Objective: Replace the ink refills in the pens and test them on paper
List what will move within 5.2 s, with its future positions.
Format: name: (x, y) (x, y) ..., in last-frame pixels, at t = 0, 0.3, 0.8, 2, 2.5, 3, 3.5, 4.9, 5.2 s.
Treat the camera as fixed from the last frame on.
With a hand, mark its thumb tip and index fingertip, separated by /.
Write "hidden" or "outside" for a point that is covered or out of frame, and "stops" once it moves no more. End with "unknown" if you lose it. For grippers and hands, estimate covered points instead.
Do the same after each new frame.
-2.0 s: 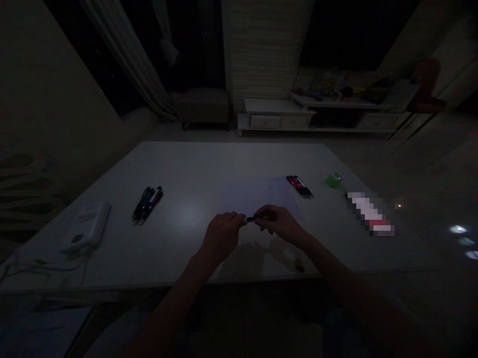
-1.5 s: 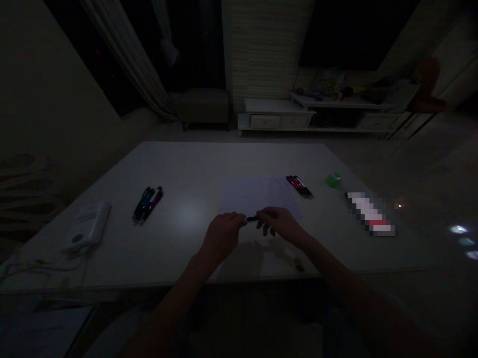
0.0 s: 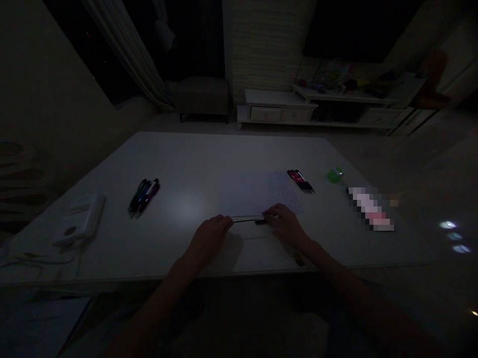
thin ink refill: (243, 221) (244, 225) (251, 234) (268, 230) (268, 230) (266, 231) (267, 231) (245, 232) (238, 228)
left hand: (229, 225)/(231, 228) (229, 230)/(232, 233) (235, 237)/(237, 240) (242, 237)/(248, 227) (211, 230)/(213, 226) (248, 231)/(248, 229) (250, 232)/(249, 230) (241, 243)/(243, 237) (229, 236)/(233, 235)
right hand: (264, 219)/(262, 218) (259, 226)/(259, 226) (266, 232)/(264, 230) (302, 219)/(300, 217) (321, 221)/(319, 219) (276, 231)/(277, 231) (278, 231)/(278, 231) (245, 238)/(245, 231) (262, 227)/(261, 218)

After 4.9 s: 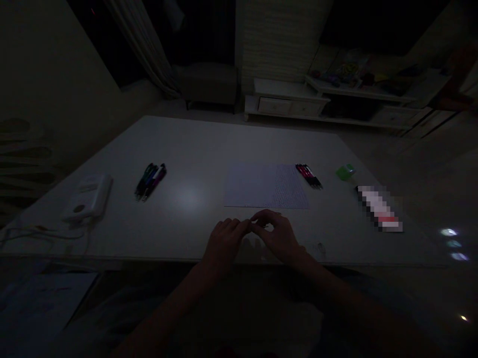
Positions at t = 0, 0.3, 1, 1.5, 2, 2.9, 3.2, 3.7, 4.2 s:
black pen grip section: hidden (270, 214) (278, 207) (275, 207) (280, 217) (280, 214) (272, 220) (271, 221) (266, 221)
left hand: (246, 232)/(249, 226) (235, 224)/(239, 224) (236, 223)/(237, 223) (238, 224)/(240, 224) (238, 224)/(239, 224) (242, 225)/(243, 225) (245, 226)/(246, 225) stops
right hand: (252, 226)/(252, 220) (268, 218)/(267, 209) (277, 210)/(275, 207) (269, 209)/(270, 207) (267, 218)/(265, 216) (270, 222)/(265, 208) (273, 224)/(264, 214) (272, 224)/(263, 214) (268, 225)/(258, 210)

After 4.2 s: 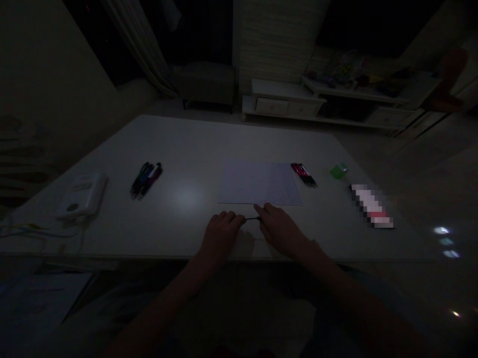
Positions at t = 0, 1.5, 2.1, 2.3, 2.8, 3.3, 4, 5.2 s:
pen with clear barrel and black clip: hidden (241, 218) (243, 221) (243, 221) (243, 219) (232, 201) (306, 178) (274, 186)
black pen grip section: (261, 219) (250, 217) (251, 221) (250, 221) (251, 219) (234, 194) (291, 194) (259, 189)
left hand: (240, 226)/(243, 223) (241, 223)/(242, 218) (243, 226)/(244, 221) (244, 226)/(245, 222) (245, 225)/(245, 219) (236, 208)/(237, 209) (247, 214)/(249, 201) (250, 223)/(249, 209)
right hand: (263, 223)/(254, 208) (252, 213)/(256, 229) (252, 214)/(258, 227) (251, 214)/(257, 228) (254, 212)/(260, 229) (250, 229)/(249, 214) (322, 161)/(311, 179) (262, 180)/(261, 186)

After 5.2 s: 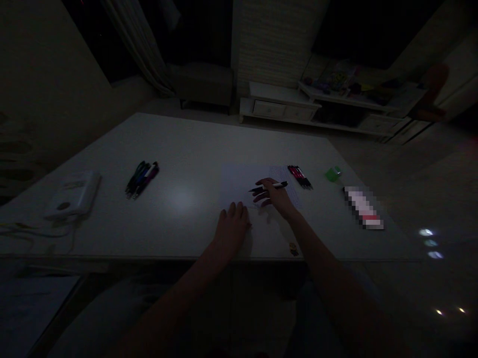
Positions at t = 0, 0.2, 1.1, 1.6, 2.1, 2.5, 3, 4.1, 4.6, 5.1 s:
pen with clear barrel and black clip: (272, 187) (274, 194) (279, 192) (308, 174) (308, 176) hidden hidden hidden (312, 175) (312, 175)
black pen grip section: (257, 190) (260, 194) (266, 198) hidden hidden hidden hidden hidden hidden hidden
second pen with clear barrel and black clip: hidden hidden hidden hidden hidden hidden (142, 178) (151, 172) (247, 167) (253, 199)
second black pen grip section: hidden hidden hidden hidden hidden hidden hidden hidden (250, 186) (263, 201)
left hand: (247, 224)/(247, 210) (247, 224)/(247, 209) (246, 224)/(248, 210) (245, 222)/(246, 208) (243, 223)/(245, 209) (176, 182)/(176, 181) (145, 192)/(134, 194) (147, 180)/(143, 182) (251, 186)/(252, 192) (255, 204)/(257, 201)
right hand: (260, 181)/(259, 187) (258, 189)/(257, 195) (263, 193)/(261, 194) (302, 182)/(306, 166) (310, 178)/(309, 174) (310, 182)/(310, 178) (306, 176)/(305, 173) (300, 183)/(294, 181) (260, 190)/(248, 204) (266, 203)/(267, 214)

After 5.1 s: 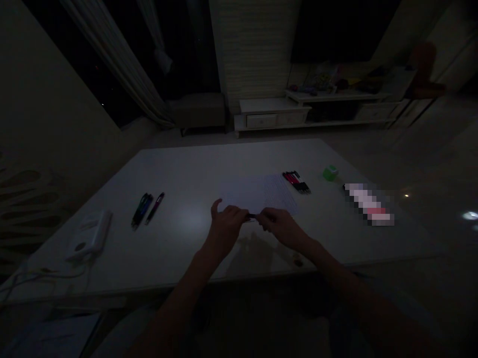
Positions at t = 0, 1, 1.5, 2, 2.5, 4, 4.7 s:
second pen with clear barrel and black clip: (246, 215) (248, 222) (247, 224) (248, 223) (238, 225) hidden (257, 235)
second black pen grip section: (255, 216) (258, 220) (257, 221) (260, 219) (273, 215) (272, 220) (272, 220)
second thin ink refill: hidden hidden hidden hidden (252, 221) (263, 239) (275, 233)
left hand: (249, 220)/(251, 216) (249, 228)/(251, 225) (249, 228)/(251, 225) (250, 229)/(251, 226) (240, 229)/(241, 228) (251, 243)/(253, 245) (255, 245)/(264, 233)
right hand: (257, 218)/(262, 228) (256, 221)/(257, 224) (256, 223)/(257, 222) (257, 223)/(258, 221) (274, 216)/(274, 213) (275, 240)/(273, 239) (288, 231)/(286, 228)

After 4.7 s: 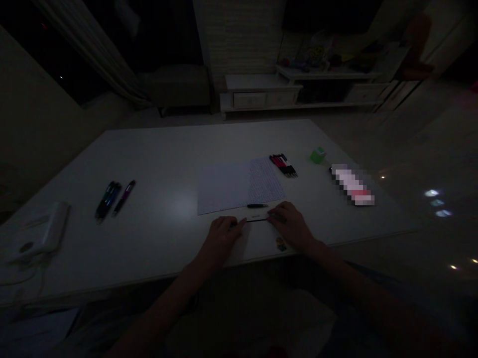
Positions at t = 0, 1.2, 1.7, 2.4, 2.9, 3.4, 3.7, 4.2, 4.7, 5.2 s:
second pen with clear barrel and black clip: (239, 223) (226, 224) (227, 223) (233, 228) (235, 229) hidden hidden hidden hidden hidden
second thin ink refill: (258, 220) (256, 220) (252, 220) (244, 226) (242, 228) (236, 222) (235, 223) (236, 224) (236, 224) (238, 229)
small pen spring: (255, 215) (255, 215) (255, 215) hidden hidden hidden hidden (244, 221) (244, 222) hidden
left hand: (237, 233)/(246, 221) (230, 225)/(230, 223) (230, 225)/(231, 222) (234, 230)/(237, 226) (235, 233)/(239, 228) (224, 230)/(227, 227) (223, 230)/(227, 228) (225, 231)/(229, 229) (224, 233)/(228, 230) (229, 234)/(233, 233)
right hand: (271, 217)/(269, 215) (267, 218)/(267, 219) (265, 219)/(264, 220) (254, 226)/(252, 223) (247, 223)/(246, 217) (256, 218)/(255, 218) (254, 218)/(249, 216) (246, 223)/(242, 223) (246, 223)/(244, 224) (245, 231)/(240, 220)

